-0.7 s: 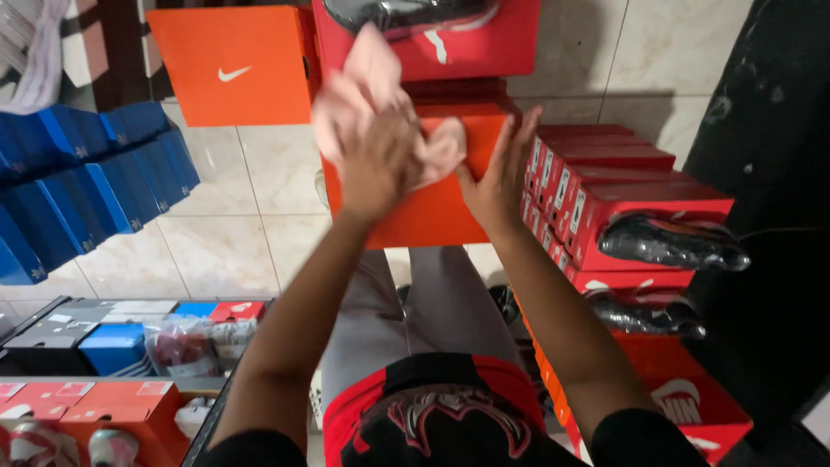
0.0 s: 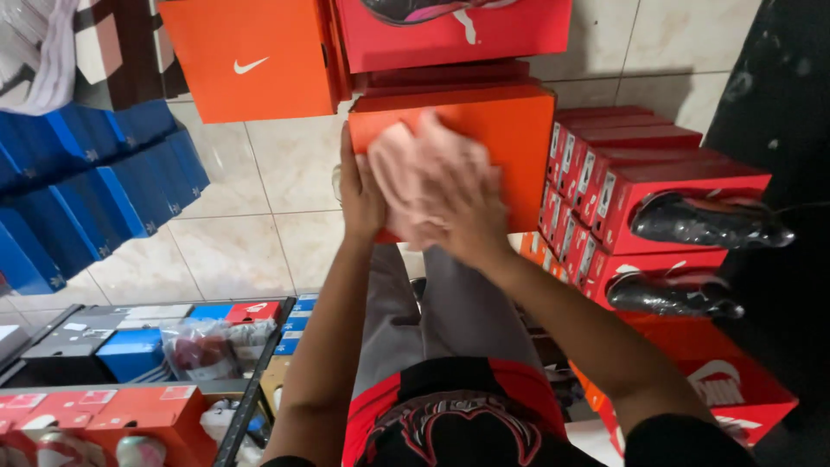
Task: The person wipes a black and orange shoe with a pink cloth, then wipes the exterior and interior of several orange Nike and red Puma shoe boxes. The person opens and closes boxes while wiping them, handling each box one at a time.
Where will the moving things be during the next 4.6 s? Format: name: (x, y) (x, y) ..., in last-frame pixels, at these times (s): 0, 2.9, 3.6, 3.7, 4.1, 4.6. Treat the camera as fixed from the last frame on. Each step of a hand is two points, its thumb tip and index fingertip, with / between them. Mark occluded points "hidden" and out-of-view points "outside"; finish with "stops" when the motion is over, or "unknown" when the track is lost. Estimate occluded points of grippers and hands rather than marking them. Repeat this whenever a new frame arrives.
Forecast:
pink cloth: (418, 175) (481, 258) (444, 149) (427, 145) (414, 234) (557, 50)
orange Nike shoe box: (454, 162) (497, 140) (512, 148) (510, 148) (517, 172) (531, 130)
left hand: (365, 154)/(345, 124) (421, 133)/(383, 100) (441, 140)/(429, 134) (432, 133)/(397, 115) (440, 236)/(422, 235) (590, 104)/(571, 47)
right hand: (426, 210)/(431, 170) (457, 265)/(459, 253) (531, 160)/(603, 105) (531, 157)/(603, 101) (575, 172)/(610, 117) (718, 92)/(687, 57)

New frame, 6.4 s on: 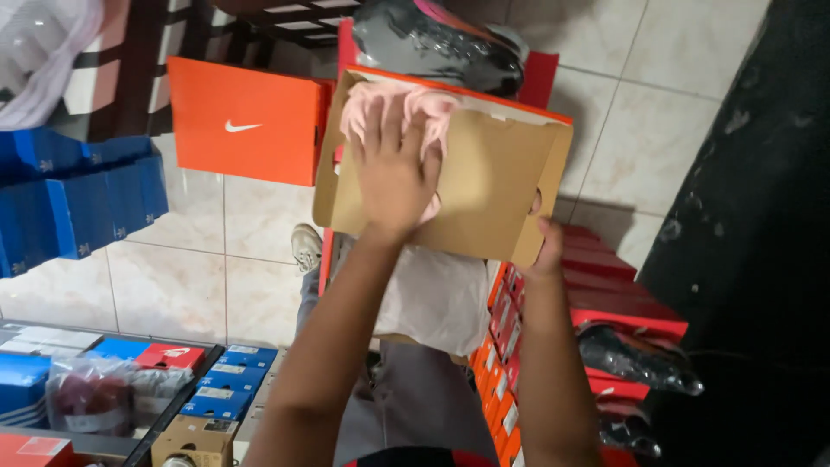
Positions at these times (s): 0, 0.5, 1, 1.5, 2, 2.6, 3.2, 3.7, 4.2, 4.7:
pink cloth: (396, 123) (404, 117) (397, 172) (308, 372) (266, 364) (211, 265) (278, 228) (213, 182) (160, 208) (276, 320)
orange Nike shoe box: (434, 214) (438, 213) (446, 224) (426, 281) (328, 279) (154, 197) (213, 192) stops
orange Nike shoe box: (246, 122) (246, 122) (246, 122) (246, 122) (246, 122) (246, 122) (246, 122) (226, 121) (178, 137) (351, 258)
left hand: (449, 155)/(438, 113) (439, 153)/(430, 113) (419, 219)/(424, 199) (324, 314)/(320, 308) (299, 307)/(297, 269) (197, 227)/(197, 222) (274, 194)/(275, 191) (205, 144)/(201, 137) (159, 166)/(164, 135) (293, 286)/(297, 244)
right hand: (544, 220)/(533, 187) (555, 220)/(544, 191) (566, 229)/(555, 209) (562, 263)/(567, 227) (457, 282)/(480, 249) (278, 206)/(294, 186) (322, 170)/(349, 158) (323, 163)/(354, 155) (282, 167)/(319, 156) (431, 290)/(457, 276)

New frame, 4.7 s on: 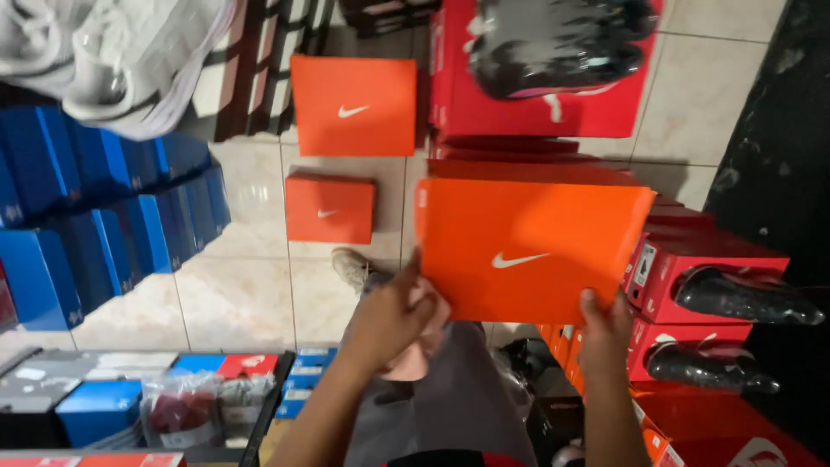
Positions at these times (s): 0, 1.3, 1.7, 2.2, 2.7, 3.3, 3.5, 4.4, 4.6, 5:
pink cloth: (418, 340) (617, 167) (499, 147) (479, 176) (507, 145) (474, 169) (591, 176) (466, 168) (548, 189) (510, 167)
orange Nike shoe box: (525, 252) (699, 237) (697, 236) (652, 230) (724, 210) (591, 238) (570, 235) (536, 249) (553, 249) (596, 245)
left hand: (433, 298)/(419, 252) (485, 212)/(462, 177) (478, 216)/(459, 190) (458, 229)/(459, 203) (463, 201)/(451, 165) (445, 202)/(417, 184) (452, 204)/(426, 183) (455, 202)/(429, 181) (453, 217)/(427, 196) (451, 210)/(428, 192)
right hand: (578, 281)/(600, 263) (575, 216)/(605, 175) (491, 204)/(502, 156) (477, 240)/(483, 200) (476, 206)/(479, 180) (449, 172)/(439, 125) (538, 187)/(525, 144) (452, 185)/(426, 134) (496, 205)/(484, 160) (476, 191)/(480, 154)

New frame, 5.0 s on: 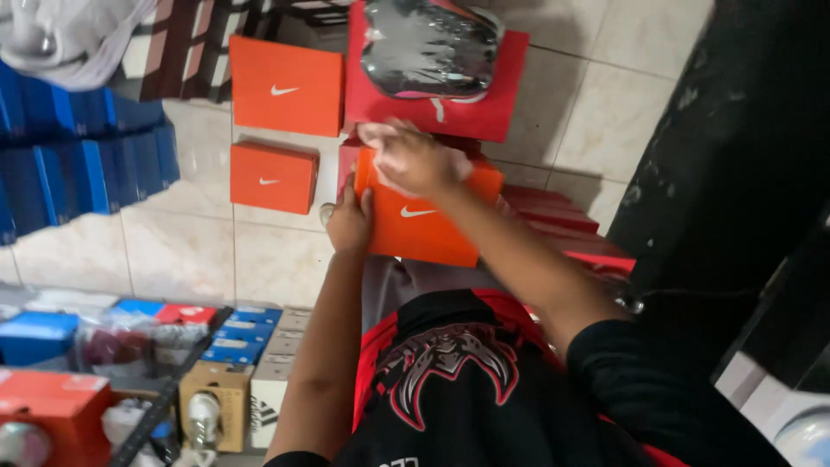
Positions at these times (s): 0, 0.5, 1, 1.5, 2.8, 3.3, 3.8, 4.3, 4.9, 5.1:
pink cloth: (409, 158) (477, 147) (485, 177) (483, 213) (508, 218) (447, 230) (392, 249) (509, 172) (440, 150) (419, 158)
orange Nike shoe box: (421, 211) (425, 193) (445, 182) (450, 177) (464, 172) (469, 182) (482, 177) (467, 170) (479, 169) (480, 162)
left hand: (368, 191)/(351, 175) (373, 181)/(358, 169) (377, 174)/(358, 164) (378, 171)/(358, 164) (391, 165)/(368, 144) (402, 169)/(383, 147) (410, 169)/(386, 143) (406, 166)/(395, 143) (379, 171)/(385, 172) (352, 177)/(324, 160)
right hand: (382, 176)/(385, 147) (429, 183)/(432, 152) (481, 164)/(514, 155) (482, 193)/(496, 185) (530, 207)/(533, 204) (450, 242)/(458, 228) (374, 271)/(410, 225) (435, 186)/(469, 173) (404, 198)/(409, 147) (447, 210)/(441, 171)

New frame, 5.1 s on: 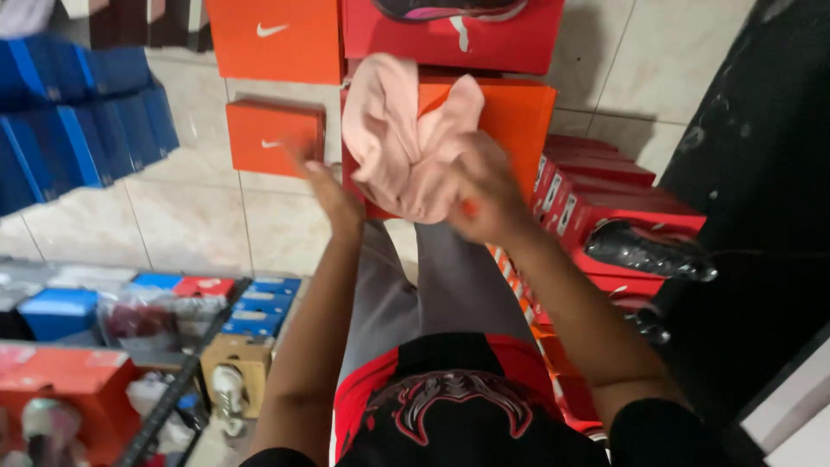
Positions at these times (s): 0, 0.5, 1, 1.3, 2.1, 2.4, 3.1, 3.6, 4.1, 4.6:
pink cloth: (409, 136) (372, 134) (375, 173) (357, 213) outside (512, 29) (404, 2) (440, 18) (449, 21) (431, 282)
orange Nike shoe box: (482, 140) (459, 153) (459, 149) (460, 167) (468, 62) (450, 72) (471, 58) (464, 72) (464, 62) (483, 124)
left hand: (332, 158)/(300, 137) (408, 146)/(375, 119) (389, 167)/(369, 162) (356, 183)/(370, 205) (398, 6)/(400, 12) (539, 46)/outside (438, 2)/outside (468, 22)/outside (469, 21)/outside (441, 250)/(454, 257)
right hand: (443, 197)/(434, 152) (499, 146)/(523, 116) (504, 134)/(553, 95) (547, 130)/(555, 110) (581, 60)/(577, 34) (580, 65)/(558, 41) (587, 45)/(573, 20) (592, 63)/(574, 43) (586, 59)/(574, 28) (681, 84)/(582, 96)

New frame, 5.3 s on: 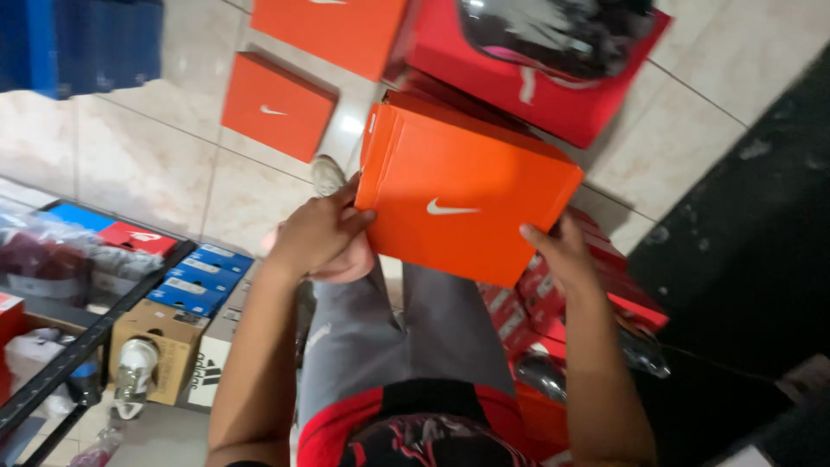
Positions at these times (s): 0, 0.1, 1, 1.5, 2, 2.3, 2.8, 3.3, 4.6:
pink cloth: (340, 262) (288, 272) (237, 141) (228, 85) (281, 56) (260, 61) (153, 208) (357, 289) (405, 139)
orange Nike shoe box: (460, 198) (422, 202) (272, 96) (253, 110) stops
orange Nike shoe box with creased lid: (327, 29) (327, 29) (327, 29) (327, 29) outside outside (230, 93) (470, 244) (472, 182)
left hand: (367, 220)/(359, 178) (314, 230)/(314, 185) (219, 111)/(210, 102) (222, 61)/(210, 34) (284, 13)/(277, 13) (266, 26)/(256, 13) (169, 164)/(144, 132) (374, 267)/(357, 239) (329, 184)/(346, 130)
right hand: (508, 230)/(528, 197) (482, 234)/(501, 202) (322, 134)/(339, 120) (343, 104)/(387, 92) (394, 72)/(427, 84) (388, 70)/(409, 76) (348, 207)/(385, 192) (497, 310)/(524, 298) (412, 164)/(432, 103)

